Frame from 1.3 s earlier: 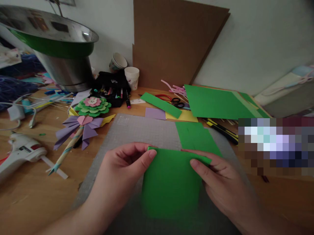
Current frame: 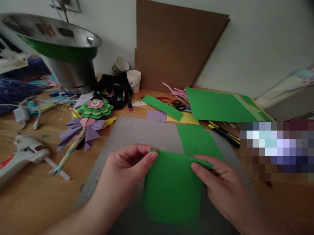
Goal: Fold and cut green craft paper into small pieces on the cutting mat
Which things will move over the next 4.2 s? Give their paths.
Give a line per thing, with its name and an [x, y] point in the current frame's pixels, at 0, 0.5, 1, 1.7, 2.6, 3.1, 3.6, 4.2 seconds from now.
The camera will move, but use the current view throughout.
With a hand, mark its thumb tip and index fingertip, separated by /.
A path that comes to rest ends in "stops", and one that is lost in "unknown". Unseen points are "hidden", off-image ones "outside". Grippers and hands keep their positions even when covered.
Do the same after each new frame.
folded green craft paper sheet: [174, 186] [172, 190] [171, 191] [169, 190] [168, 201] stops
left hand: [159, 153]/[156, 156] [168, 164]/[161, 168] [168, 163]/[161, 170] [166, 162]/[158, 168] [169, 170]/[160, 174] [168, 164]/[159, 166] [170, 168]/[163, 172] [160, 151]/[160, 156]
right hand: [192, 165]/[187, 159] [189, 169]/[183, 165] [187, 168]/[178, 155] [187, 167]/[177, 157] [180, 172]/[185, 183] [187, 175]/[190, 188] [191, 181]/[194, 195] [189, 177]/[194, 191]

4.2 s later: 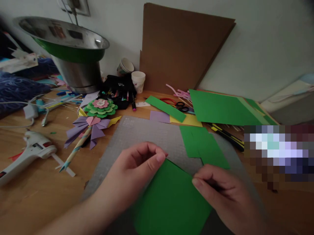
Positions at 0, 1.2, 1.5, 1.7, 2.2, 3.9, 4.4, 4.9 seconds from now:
folded green craft paper sheet: [172, 200] [173, 183] [173, 183] [176, 183] [174, 181] [162, 189] stops
left hand: [165, 151]/[164, 156] [164, 150]/[169, 149] [167, 148]/[165, 146] [166, 151]/[163, 148] [159, 172]/[157, 156] [152, 224]/[158, 215] [150, 223]/[157, 212] [158, 222]/[163, 209]
right hand: [193, 178]/[197, 192] [178, 157]/[182, 163] stops

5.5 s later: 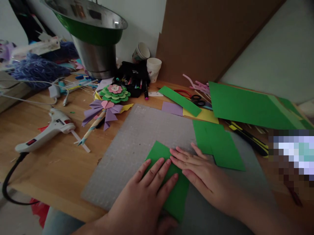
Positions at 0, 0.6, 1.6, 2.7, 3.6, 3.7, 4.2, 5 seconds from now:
folded green craft paper sheet: [167, 178] [167, 175] [166, 175] [163, 177] [164, 178] [164, 178] [164, 179] [167, 154]
left hand: [180, 224]/[180, 177] [174, 219]/[181, 178] outside/[183, 195] outside/[173, 220] [141, 202]/[143, 208] [138, 198]/[137, 205] [121, 185]/[122, 184] [158, 171]/[159, 171]
right hand: [183, 172]/[169, 157] [203, 158]/[184, 156] [200, 184]/[186, 186] [198, 188]/[182, 188] [200, 185]/[182, 185] [199, 185]/[182, 185] [200, 185]/[182, 187] [180, 197]/[167, 182]

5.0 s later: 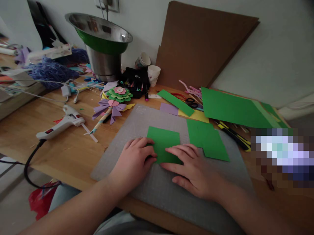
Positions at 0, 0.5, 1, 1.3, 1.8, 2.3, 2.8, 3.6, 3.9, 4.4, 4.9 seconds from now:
folded green craft paper sheet: [163, 145] [162, 144] [164, 147] [163, 147] [162, 146] [163, 146] [162, 146] [162, 145] [163, 145] [173, 138] [175, 158]
left hand: [155, 158]/[156, 158] [156, 159]/[161, 148] [157, 159]/[162, 147] [157, 158]/[162, 147] [161, 171]/[170, 171] [153, 164]/[150, 167] [136, 160]/[137, 164] [162, 159]/[167, 157] [168, 166]/[169, 154] [168, 144]/[166, 151] [172, 138]/[172, 136]
right hand: [173, 178]/[162, 167] [165, 175]/[159, 168] [184, 176]/[175, 171] [193, 176]/[188, 175] [185, 174]/[174, 169] [186, 174]/[174, 168] [186, 175]/[176, 169] [200, 153]/[192, 146] [214, 142]/[202, 137] [210, 145]/[200, 137] [188, 154]/[178, 151]

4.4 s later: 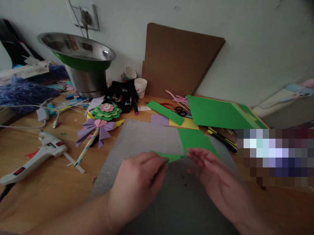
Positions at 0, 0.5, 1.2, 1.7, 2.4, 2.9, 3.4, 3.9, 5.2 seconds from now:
folded green craft paper sheet: [169, 158] [174, 178] [173, 196] [176, 182] [178, 174] [164, 205] [163, 207] [163, 193] [183, 197]
left hand: [164, 167]/[164, 173] [167, 158]/[168, 154] [171, 170]/[176, 169] [169, 158]/[159, 160] [168, 163]/[163, 168] [163, 180]/[164, 182] [162, 178]/[167, 183] [163, 170]/[160, 177] [153, 172]/[151, 176]
right hand: [206, 159]/[195, 151] [186, 172]/[176, 168] [184, 176]/[176, 178] [192, 168]/[185, 159] [190, 163]/[188, 166] [174, 173]/[170, 174] [174, 176]/[174, 180] [198, 172]/[199, 177] [194, 165]/[197, 173]

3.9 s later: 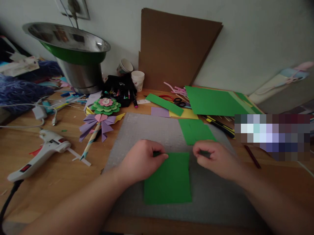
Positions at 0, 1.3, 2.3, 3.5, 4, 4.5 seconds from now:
folded green craft paper sheet: [168, 177] [187, 179] [174, 154] [177, 155] [185, 177] [175, 177]
left hand: [167, 156]/[165, 164] [157, 160]/[156, 163] [163, 138]/[179, 148] [174, 147]/[173, 145] [167, 150]/[172, 148] [171, 160]/[163, 164]
right hand: [199, 157]/[201, 160] [196, 150]/[199, 158] [186, 158]/[191, 162] [194, 150]/[188, 151] [193, 152]/[190, 154] [198, 155]/[185, 151]

